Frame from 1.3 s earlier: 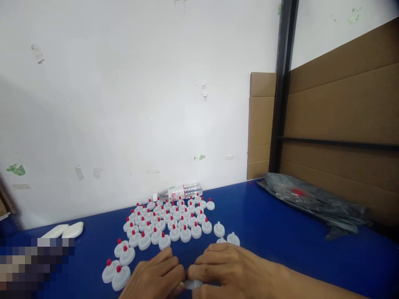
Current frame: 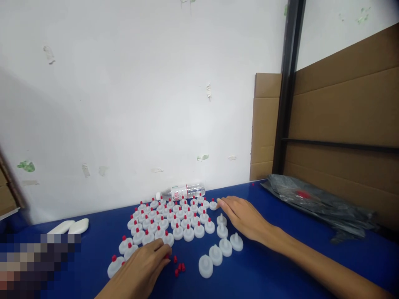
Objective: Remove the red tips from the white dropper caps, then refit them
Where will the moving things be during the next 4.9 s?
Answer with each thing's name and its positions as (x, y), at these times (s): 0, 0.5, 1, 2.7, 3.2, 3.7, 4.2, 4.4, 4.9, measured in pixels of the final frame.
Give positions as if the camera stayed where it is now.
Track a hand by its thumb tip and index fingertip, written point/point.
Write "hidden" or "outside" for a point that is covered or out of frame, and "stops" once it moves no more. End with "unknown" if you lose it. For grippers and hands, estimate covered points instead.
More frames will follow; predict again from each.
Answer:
white dropper cap: (213, 205) (213, 205) (215, 206) (198, 290) (206, 260) (211, 236) (216, 216) (220, 191) (221, 212)
left hand: (163, 254)/(168, 266) (168, 259)/(174, 268) (164, 260)/(176, 270) unknown
right hand: (220, 201)/(224, 216) (219, 208)/(211, 204) (219, 209)/(211, 207) (203, 297)/(193, 288) (204, 277)/(193, 276) outside/(196, 298) (217, 229)/(212, 227) (221, 200)/(214, 199) (219, 206)/(215, 214)

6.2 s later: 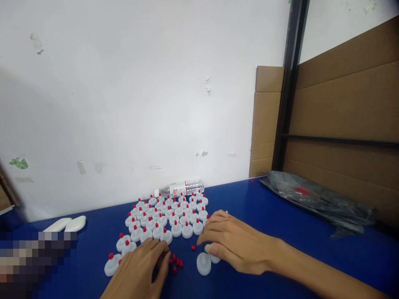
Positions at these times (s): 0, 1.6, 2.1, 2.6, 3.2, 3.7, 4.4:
white dropper cap: (208, 223) (213, 242) (215, 224) (218, 209) (224, 209) (223, 210) (224, 213)
left hand: (165, 252)/(168, 260) (175, 262)/(181, 245) unknown
right hand: (207, 248)/(197, 252) (205, 270)/(202, 259) outside (218, 216)/(212, 218) (219, 198)/(230, 216) (219, 200)/(228, 217) (219, 201)/(226, 217)

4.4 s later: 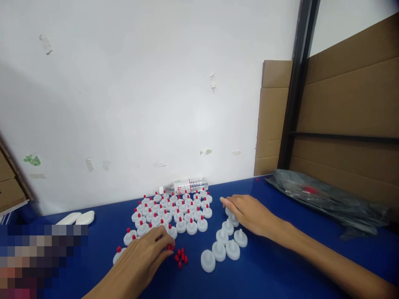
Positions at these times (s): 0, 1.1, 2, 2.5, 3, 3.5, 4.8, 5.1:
white dropper cap: (207, 213) (207, 213) (216, 206) (199, 280) (206, 244) (229, 199) hidden hidden
left hand: (169, 247)/(173, 253) (167, 249)/(178, 248) (168, 243)/(177, 239) unknown
right hand: (223, 199)/(231, 215) (223, 198)/(225, 210) (215, 208)/(210, 206) outside/(198, 297) (210, 255)/(206, 262) (225, 193)/(229, 206) (215, 200)/(209, 200) (205, 195)/(210, 206)

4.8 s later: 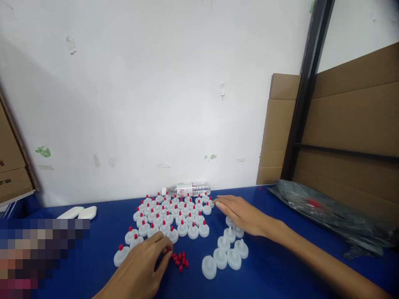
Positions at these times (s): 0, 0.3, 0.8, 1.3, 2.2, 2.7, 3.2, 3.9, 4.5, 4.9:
white dropper cap: (211, 203) (210, 204) (185, 247) (185, 242) (220, 204) (220, 210) stops
white dropper cap: (207, 209) (207, 209) (207, 209) (207, 209) (207, 209) (207, 209) (207, 210) (201, 205) (200, 213) (200, 220)
small red tip: hidden hidden hidden hidden (206, 204) (206, 204) hidden hidden (173, 251) hidden
left hand: (168, 248)/(172, 257) (170, 244)/(171, 260) (176, 254)/(173, 249) (164, 240)/(153, 278) (154, 251)/(159, 261) (170, 251)/(170, 260) (173, 256)/(172, 261) (173, 268)/(175, 264) (175, 251)/(173, 263) (165, 240)/(162, 259)
right hand: (219, 205)/(212, 205) (208, 199)/(212, 211) (179, 271)/(179, 256) (195, 246)/(194, 262) (213, 201)/(217, 199) (209, 202)/(213, 204) (202, 211)/(207, 217) (200, 203)/(203, 204) (192, 262)/(185, 263) (199, 224)/(193, 224)

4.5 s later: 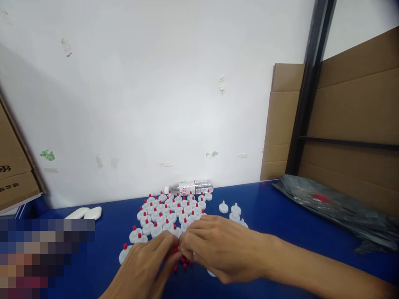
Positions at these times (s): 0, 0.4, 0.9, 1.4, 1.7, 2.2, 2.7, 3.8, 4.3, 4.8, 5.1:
white dropper cap: (203, 210) (203, 218) (217, 213) (226, 219) stops
white dropper cap: (208, 197) (208, 197) (208, 197) (208, 197) (208, 198) (209, 199) (209, 200) (190, 267) (207, 227) (216, 205) (216, 205)
small red tip: hidden hidden hidden hidden hidden hidden hidden (175, 266) (138, 286) hidden hidden
left hand: (178, 250)/(177, 261) (168, 239)/(166, 257) (163, 239)/(163, 249) (172, 249)/(171, 263) (174, 247)/(173, 260) (168, 240)/(166, 258) (168, 235)/(161, 261) (172, 262)/(175, 279) (148, 219)/(136, 249) (168, 259)/(164, 271) (168, 266)/(163, 277)
right hand: (196, 260)/(189, 261) (202, 222)/(196, 222) (212, 207)/(220, 215) (211, 201)/(213, 203) (206, 201)/(204, 193) (205, 202)/(205, 196) (206, 207)/(205, 197) (182, 278)/(184, 274) (207, 200)/(199, 200) (204, 200)/(222, 212) (203, 202)/(216, 212)

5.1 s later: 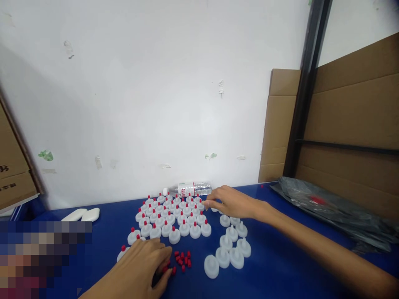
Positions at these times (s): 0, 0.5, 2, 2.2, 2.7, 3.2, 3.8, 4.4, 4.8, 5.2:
white dropper cap: (214, 208) (214, 208) (214, 208) (214, 208) hidden hidden (210, 202) stops
white dropper cap: (206, 230) (207, 233) (193, 259) (194, 255) (205, 211) (215, 232) (215, 232) (215, 232) hidden hidden
white dropper cap: (201, 219) (201, 219) (201, 219) (201, 219) (201, 219) (201, 219) (201, 219) (203, 221) (197, 222) (189, 261)
small red tip: (206, 222) hidden (179, 258) (182, 265) hidden hidden hidden hidden hidden hidden
left hand: (166, 268)/(161, 279) (170, 256)/(160, 272) (182, 259)/(178, 272) (182, 258)/(179, 276) (166, 232)/(158, 253) (170, 236)/(166, 251) (167, 240)/(167, 251) (165, 238)/(169, 242) (177, 248)/(170, 257) (180, 257)/(178, 273)
right hand: (202, 204)/(215, 214) (206, 236)/(204, 239) (185, 291)/(163, 228) (188, 287)/(165, 226) (204, 216)/(197, 214) (206, 217)/(210, 216) (213, 202)/(213, 204) (205, 220)/(204, 217) (195, 228)/(193, 226) (177, 282)/(191, 256)

